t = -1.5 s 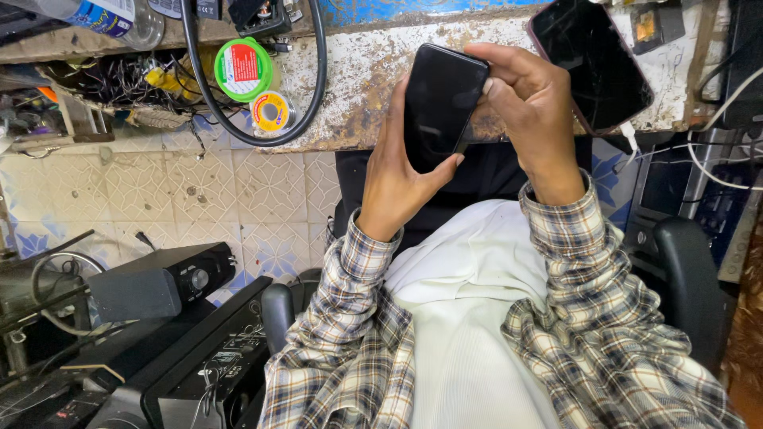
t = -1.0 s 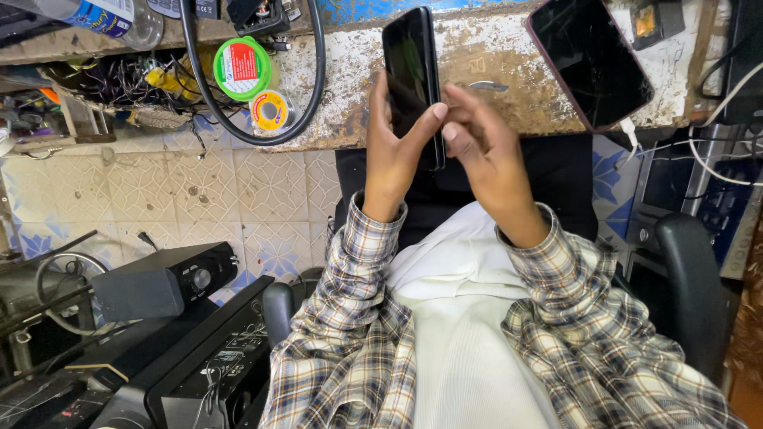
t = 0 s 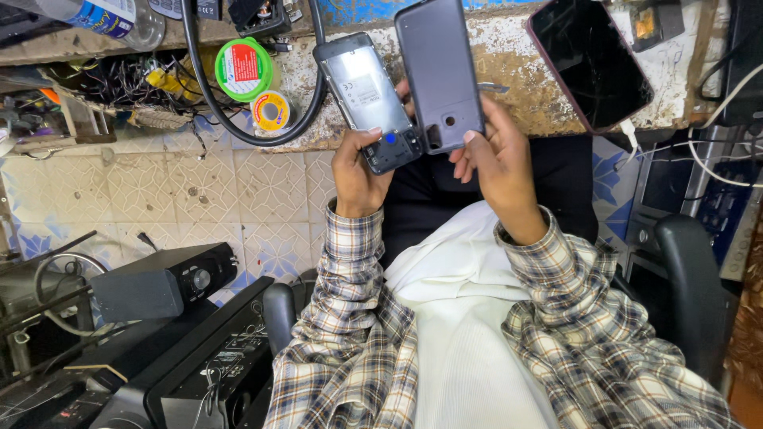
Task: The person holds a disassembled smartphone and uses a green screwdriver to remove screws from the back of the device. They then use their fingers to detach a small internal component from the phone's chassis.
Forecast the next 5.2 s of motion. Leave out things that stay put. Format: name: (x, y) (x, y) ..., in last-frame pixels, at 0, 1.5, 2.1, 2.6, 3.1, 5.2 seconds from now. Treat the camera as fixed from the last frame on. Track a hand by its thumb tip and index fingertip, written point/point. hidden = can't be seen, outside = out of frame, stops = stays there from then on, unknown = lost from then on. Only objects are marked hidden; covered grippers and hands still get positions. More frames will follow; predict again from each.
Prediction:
dark smartphone body: (367, 104) (389, 179) (393, 138) (343, 165) (320, 165) (292, 193)
dark phone back cover: (440, 74) (430, 81) (412, 110) stops
left hand: (376, 134)/(380, 93) (391, 203)/(418, 178) (391, 167)/(399, 131) (319, 161)/(354, 130) (291, 171)/(339, 125) (274, 204)/(302, 140)
right hand: (473, 131)/(471, 92) (411, 31)/(402, 21) (448, 162)/(441, 125) (306, 49)/(310, 21) outside outside

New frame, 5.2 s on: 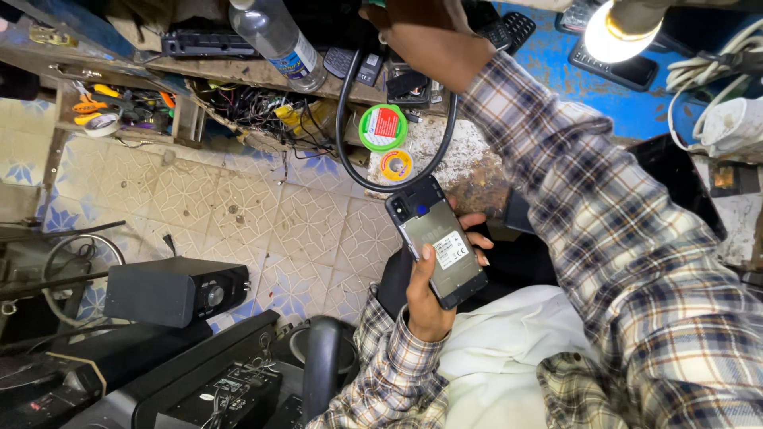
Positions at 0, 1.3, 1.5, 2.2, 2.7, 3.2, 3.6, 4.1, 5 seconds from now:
dark smartphone body: (436, 242) (514, 187) (518, 188) (524, 186) (524, 185) (539, 184) (531, 185) (530, 187) (524, 186)
green screwdriver: hidden (566, 269) (569, 264) (572, 262) (573, 262) (576, 264) (580, 259) (589, 256) (584, 254)
left hand: (428, 247)/(451, 203) (482, 180)/(538, 160) (484, 185)/(541, 164) (502, 184)/(549, 161) (503, 184)/(547, 160) (525, 188)/(573, 201) (513, 183)/(550, 163) (507, 181)/(551, 165) (499, 179)/(543, 163)
right hand: (374, 22)/(374, 4) (605, 288)/(598, 279) (611, 283)/(594, 269) (618, 280)/(609, 273) (618, 283)/(609, 274) (608, 277)/(602, 263) (607, 272)/(613, 268) (598, 280)/(611, 253) (599, 263)/(604, 247)

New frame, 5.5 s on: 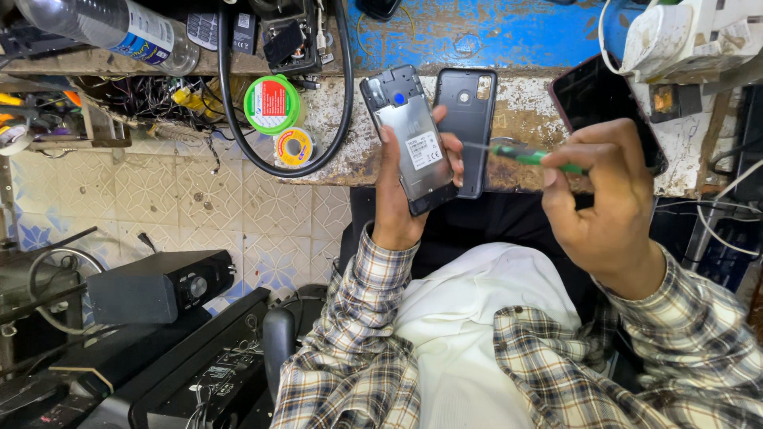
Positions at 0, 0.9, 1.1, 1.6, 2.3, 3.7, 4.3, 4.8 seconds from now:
dark smartphone body: (410, 138) (426, 164) (421, 153) (413, 154) (413, 154) (415, 146) (410, 144) (409, 142)
green screwdriver: (520, 155) (520, 177) (487, 224) (479, 218) (481, 218) (489, 213) (489, 210) (488, 201)
left hand: (384, 130)/(443, 108) (416, 147)/(461, 131) (408, 146)/(457, 125) (401, 148)/(451, 122) (401, 152)/(448, 120) (410, 149)/(440, 111) (404, 143)/(439, 110) (400, 140)/(433, 109)
right hand: (558, 166)/(557, 159) (553, 185)/(554, 180) (519, 231)/(511, 223) (512, 228)/(504, 217) (516, 228)/(505, 216) (508, 226)/(518, 215) (503, 225)/(504, 206) (510, 212)/(507, 208)

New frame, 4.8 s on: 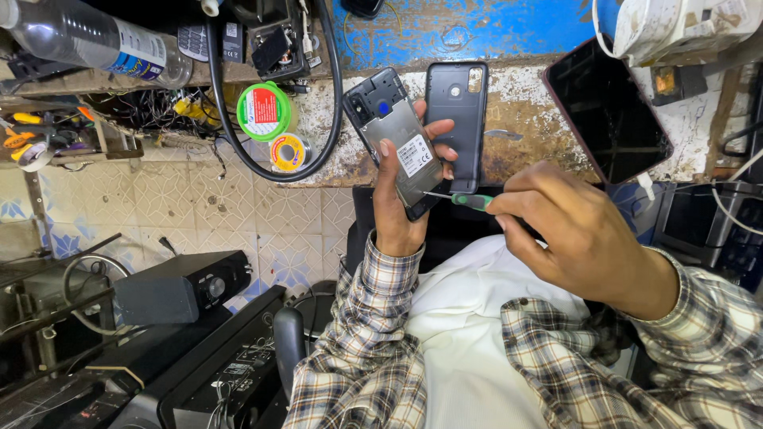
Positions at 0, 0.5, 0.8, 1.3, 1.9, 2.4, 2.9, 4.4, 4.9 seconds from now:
dark smartphone body: (397, 143) (408, 160) (419, 166) (401, 158) (400, 157) (398, 156) (400, 151) (391, 151) (411, 170)
green screwdriver: (475, 201) (499, 152) (498, 165) (503, 210) (503, 208) (487, 212) (500, 203) (487, 204) (499, 167)
left hand: (386, 142)/(421, 107) (415, 158)/(441, 129) (421, 156)/(460, 139) (391, 153)/(442, 128) (391, 157)/(441, 125) (391, 160)/(433, 124) (389, 154)/(433, 119) (348, 157)/(422, 119) (385, 162)/(443, 137)
right hand: (498, 211)/(494, 207) (523, 167)/(521, 163) (523, 177)/(520, 174) (531, 213)/(533, 210) (529, 210)/(531, 207) (510, 232)/(488, 217) (489, 240)/(506, 187) (505, 213)/(506, 211) (515, 181)/(514, 179)

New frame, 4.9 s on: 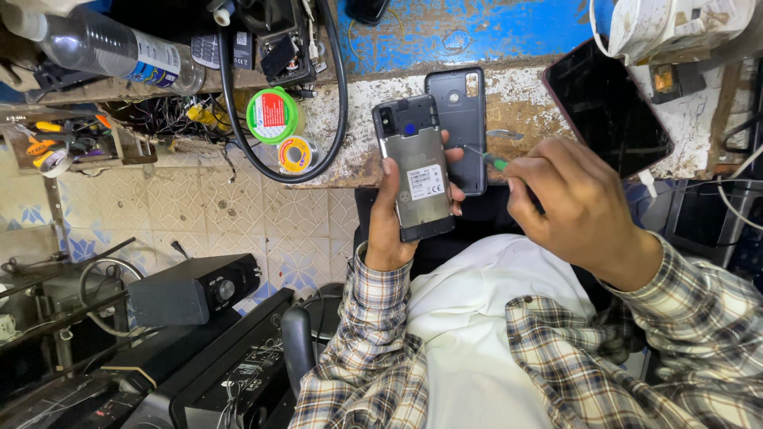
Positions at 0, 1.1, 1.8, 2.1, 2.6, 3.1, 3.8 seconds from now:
dark smartphone body: (414, 168) (409, 145) (406, 143) (398, 143) (391, 141) stops
green screwdriver: (498, 163) (473, 225) (468, 228) (470, 229) (472, 225) (463, 217) (470, 223)
left hand: (387, 160)/(444, 135) (368, 145)/(440, 110) (368, 148)/(435, 106) (367, 155)/(421, 104) (362, 153)/(410, 104) (360, 148)/(408, 102) (363, 146)/(412, 101)
right hand: (514, 176)/(513, 175) (502, 234)/(498, 225) (496, 238)/(489, 228) (485, 245)/(485, 219) (480, 243)/(502, 227) (488, 234)/(477, 215) (487, 230)/(489, 211)

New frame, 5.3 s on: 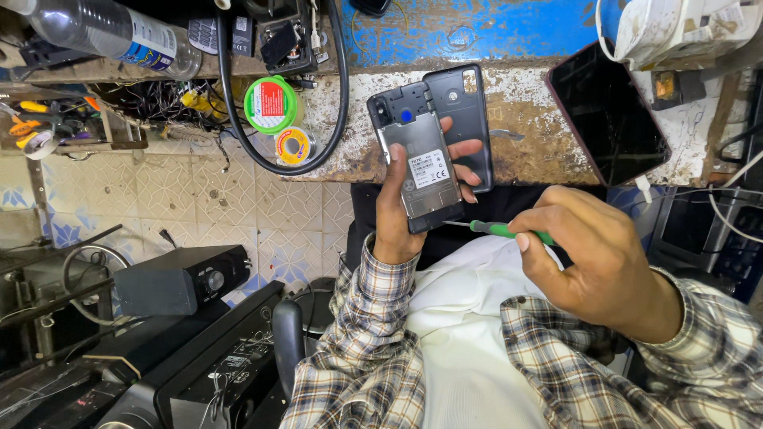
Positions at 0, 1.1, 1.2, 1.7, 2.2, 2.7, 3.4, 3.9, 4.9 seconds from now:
dark smartphone body: (415, 156) (399, 149) (398, 149) (400, 147) (396, 147) (399, 153) (417, 165) (399, 158) (418, 158)
green screwdriver: (496, 229) (489, 219) (489, 215) (475, 219) (484, 221) (527, 166) (512, 181) (506, 208) (466, 215)
left hand: (397, 148)/(450, 122) (376, 151)/(424, 113) (376, 150)/(424, 111) (376, 147)/(427, 108) (371, 148)/(421, 110) (369, 150)/(428, 119) (397, 152)/(452, 135) (362, 156)/(428, 121) (380, 158)/(449, 124)
right hand: (523, 236)/(519, 228) (516, 227)/(497, 222) (491, 244)/(496, 207) (507, 232)/(487, 217) (496, 231)/(492, 213) (549, 176)/(554, 171) (539, 186)/(537, 180) (525, 209)/(527, 206) (504, 234)/(490, 220)

